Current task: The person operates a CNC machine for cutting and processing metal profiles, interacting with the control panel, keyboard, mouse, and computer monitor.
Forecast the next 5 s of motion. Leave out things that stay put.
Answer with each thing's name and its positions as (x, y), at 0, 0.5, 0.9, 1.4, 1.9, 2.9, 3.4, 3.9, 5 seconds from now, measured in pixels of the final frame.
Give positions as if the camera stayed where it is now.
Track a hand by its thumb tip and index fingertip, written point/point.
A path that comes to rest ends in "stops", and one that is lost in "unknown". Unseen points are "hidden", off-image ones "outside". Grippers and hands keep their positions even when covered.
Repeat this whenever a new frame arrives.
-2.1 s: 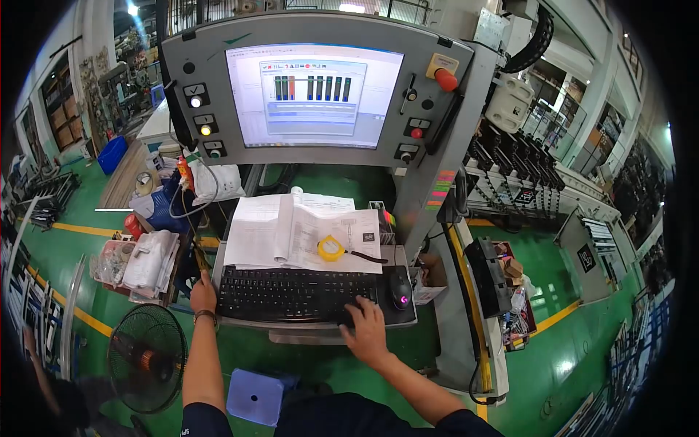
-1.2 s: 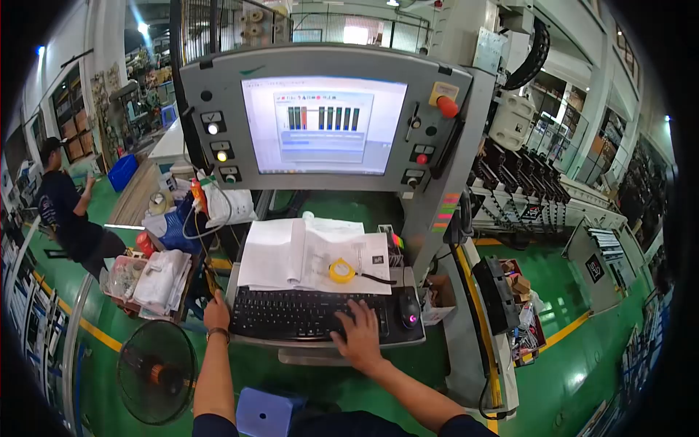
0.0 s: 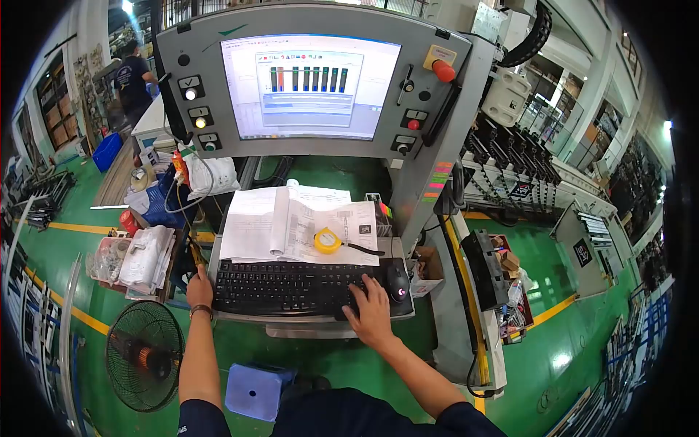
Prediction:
left hand: (200, 263)/(204, 278) (201, 264)/(203, 277) (197, 265)/(202, 279) (200, 266)/(204, 280) (200, 266)/(204, 280) (199, 267)/(204, 280) (199, 267)/(203, 281) (200, 267)/(205, 281) (191, 178)/(175, 168)
right hand: (348, 308)/(356, 287) (350, 314)/(355, 300) (328, 301)/(335, 287) (389, 286)/(400, 264) (385, 288)/(394, 271) (383, 290)/(394, 270) (382, 289)/(392, 269) (384, 290)/(394, 270) (388, 289)/(399, 268)

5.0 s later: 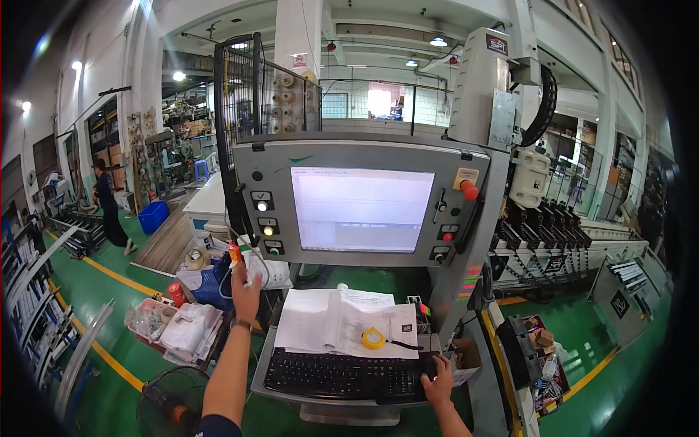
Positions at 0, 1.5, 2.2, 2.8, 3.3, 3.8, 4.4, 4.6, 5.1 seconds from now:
left hand: (257, 276)/(242, 264) (267, 231)/(256, 235) stops

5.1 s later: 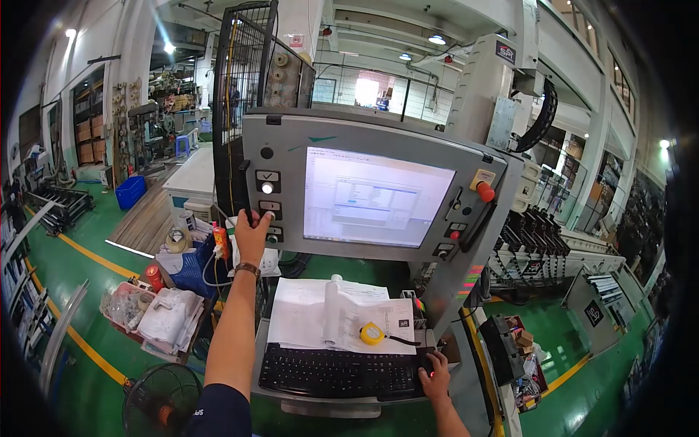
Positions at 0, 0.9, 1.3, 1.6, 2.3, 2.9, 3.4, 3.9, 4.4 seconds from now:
left hand: (268, 214)/(257, 220) (268, 214)/(257, 220) (269, 215)/(257, 220) (268, 214)/(257, 219) (268, 215)/(257, 219) (267, 217)/(257, 216) (270, 242)/(252, 222) stops

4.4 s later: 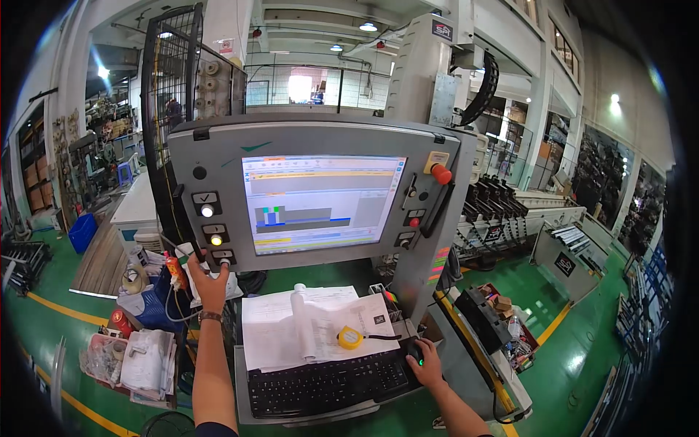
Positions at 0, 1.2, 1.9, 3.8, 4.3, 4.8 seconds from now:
black computer mouse: (414, 352) (413, 350) (430, 360) hidden hidden hidden
left hand: (223, 266)/(202, 251) (223, 263)/(202, 250) (354, 385)/(341, 376) unknown
right hand: (409, 358)/(419, 342) (407, 357)/(416, 340) outside unknown

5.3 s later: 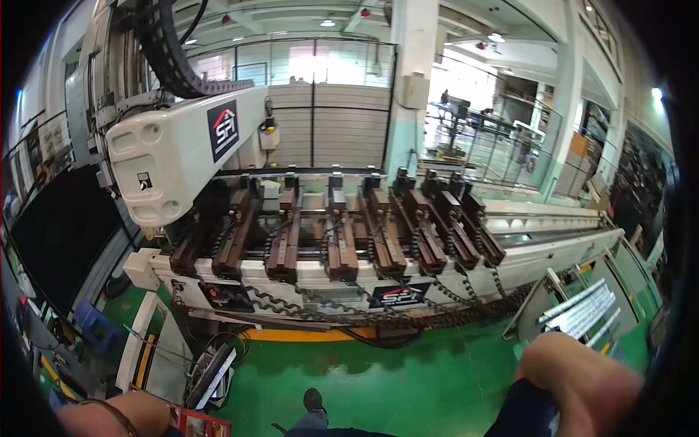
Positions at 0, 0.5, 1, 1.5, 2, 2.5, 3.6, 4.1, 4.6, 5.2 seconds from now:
long dark metal profile with white tape: (300, 172) (300, 172) (300, 172) (293, 177) (309, 159) (337, 190) (489, 269) (493, 282) (507, 229) (377, 189)

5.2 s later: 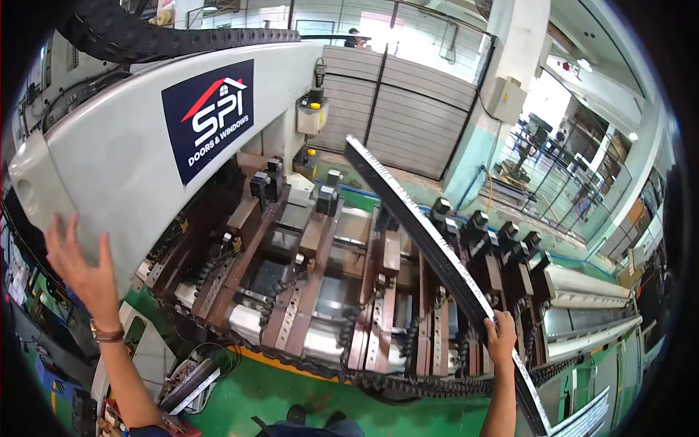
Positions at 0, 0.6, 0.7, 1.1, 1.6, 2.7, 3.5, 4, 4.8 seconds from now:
long dark metal profile with white tape: (457, 279) (364, 201) (355, 197) (338, 202) (339, 200) (336, 198) (341, 188) stops
brown sliding clamp: (383, 284) (383, 284) (383, 284) (383, 284) (383, 284) (383, 284) (440, 305) (416, 307) (384, 309)
left hand: (93, 236)/(72, 214) (85, 210)/(63, 194) (85, 212)/(61, 196) (79, 219)/(52, 209) (82, 218)/(56, 204) (77, 220)/(52, 212) (125, 268)/(78, 263) unknown
right hand: (489, 320)/(495, 314) (376, 188)/(379, 182) (366, 182)/(368, 176) (345, 183)/(349, 177) (359, 186)/(365, 182) (342, 182)/(349, 180) (431, 374)/(442, 374) unknown

